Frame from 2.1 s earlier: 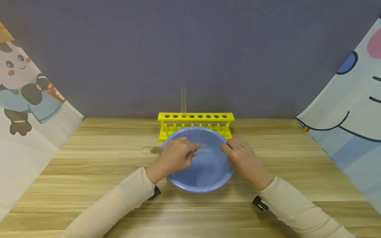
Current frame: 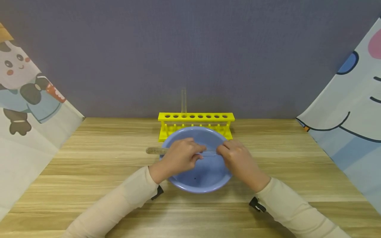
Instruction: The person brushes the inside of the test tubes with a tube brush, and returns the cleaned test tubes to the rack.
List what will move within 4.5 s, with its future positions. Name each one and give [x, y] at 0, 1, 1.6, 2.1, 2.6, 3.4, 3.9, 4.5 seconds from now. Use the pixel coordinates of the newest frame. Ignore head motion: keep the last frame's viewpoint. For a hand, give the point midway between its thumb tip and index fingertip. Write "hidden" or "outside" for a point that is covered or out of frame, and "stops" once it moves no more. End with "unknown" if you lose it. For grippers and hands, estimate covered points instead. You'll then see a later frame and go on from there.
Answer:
clear glass test tube: [181, 152] [181, 146] [182, 145] [181, 145] [180, 146] [179, 150] [178, 151] [177, 153]
left hand: [206, 154] [204, 150] [204, 149] [201, 150] [201, 151] [200, 153] [198, 155] [194, 157]
right hand: [224, 154] [224, 153] [226, 153] [225, 157] [228, 156] [228, 152] [231, 152] [232, 152]

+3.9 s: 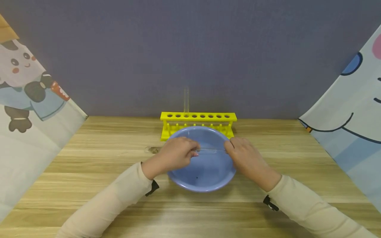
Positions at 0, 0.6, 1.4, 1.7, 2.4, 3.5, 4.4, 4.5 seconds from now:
clear glass test tube: [180, 150] [179, 152] [178, 151] [176, 151] [174, 147] [172, 143] stops
wire test tube brush with tan bristles: [188, 150] [188, 151] [194, 151] [197, 152] [200, 151] [202, 151] [205, 149] [206, 149]
left hand: [200, 154] [197, 156] [194, 157] [192, 157] [190, 151] [187, 148] [184, 147] [184, 147]
right hand: [233, 152] [234, 152] [237, 154] [239, 155] [239, 159] [246, 162] [248, 156] [249, 155]

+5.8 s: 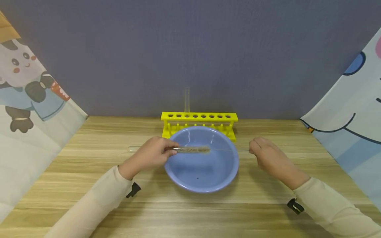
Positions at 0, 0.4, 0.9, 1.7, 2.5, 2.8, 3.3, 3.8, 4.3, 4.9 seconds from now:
clear glass test tube: [166, 149] [162, 151] [161, 150] [160, 146] [159, 143] [159, 142] [158, 144] [156, 149] [154, 146] [153, 150]
wire test tube brush with tan bristles: [210, 150] [211, 150] [212, 150] [216, 151] [218, 153] [218, 153] [221, 149] [223, 150] [229, 151] [229, 148]
left hand: [180, 151] [176, 152] [175, 152] [173, 150] [172, 147] [172, 146] [171, 147] [170, 150] [166, 149] [167, 153]
right hand: [257, 153] [259, 152] [264, 152] [260, 154] [262, 162] [263, 163] [266, 151] [273, 150] [279, 150] [281, 148]

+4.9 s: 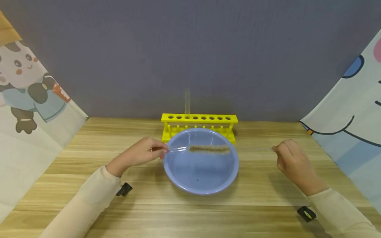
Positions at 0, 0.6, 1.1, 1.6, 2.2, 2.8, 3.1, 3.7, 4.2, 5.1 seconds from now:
right hand: [281, 150] [279, 150] [281, 150] [283, 151] [276, 153] [271, 154] [269, 156] stops

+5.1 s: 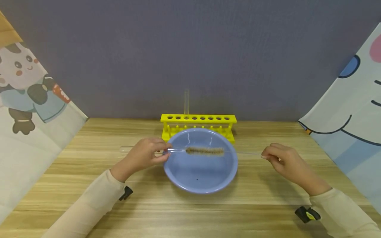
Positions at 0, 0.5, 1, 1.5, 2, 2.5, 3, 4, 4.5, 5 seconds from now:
clear glass test tube: [155, 149] [156, 149] [158, 147] [158, 146] [158, 148] [158, 149] [160, 150] [164, 154] [165, 157] [166, 159]
wire test tube brush with tan bristles: [223, 152] [221, 153] [219, 152] [216, 151] [213, 150] [212, 148] [212, 148] [208, 152] [208, 153] [206, 156]
left hand: [171, 153] [174, 154] [176, 150] [175, 150] [176, 150] [177, 151] [178, 153] [181, 159] [182, 161] [184, 163]
right hand: [266, 157] [264, 160] [261, 161] [256, 161] [254, 157] [253, 153] stops

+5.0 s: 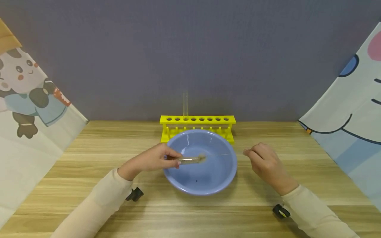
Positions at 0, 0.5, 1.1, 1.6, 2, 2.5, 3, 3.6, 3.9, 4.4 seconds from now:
clear glass test tube: [165, 161] [165, 160] [166, 157] [167, 156] [167, 154] [169, 153] stops
wire test tube brush with tan bristles: [205, 157] [206, 157] [206, 156] [205, 155] [204, 155] [204, 155] [203, 155] [201, 155] [200, 155] [198, 155]
left hand: [183, 165] [186, 162] [187, 159] [187, 158] [188, 157] [188, 156] [190, 155] stops
right hand: [251, 153] [250, 154] [249, 156] [248, 159] [248, 159] [246, 161] [245, 164] [243, 166] [241, 164] [238, 162]

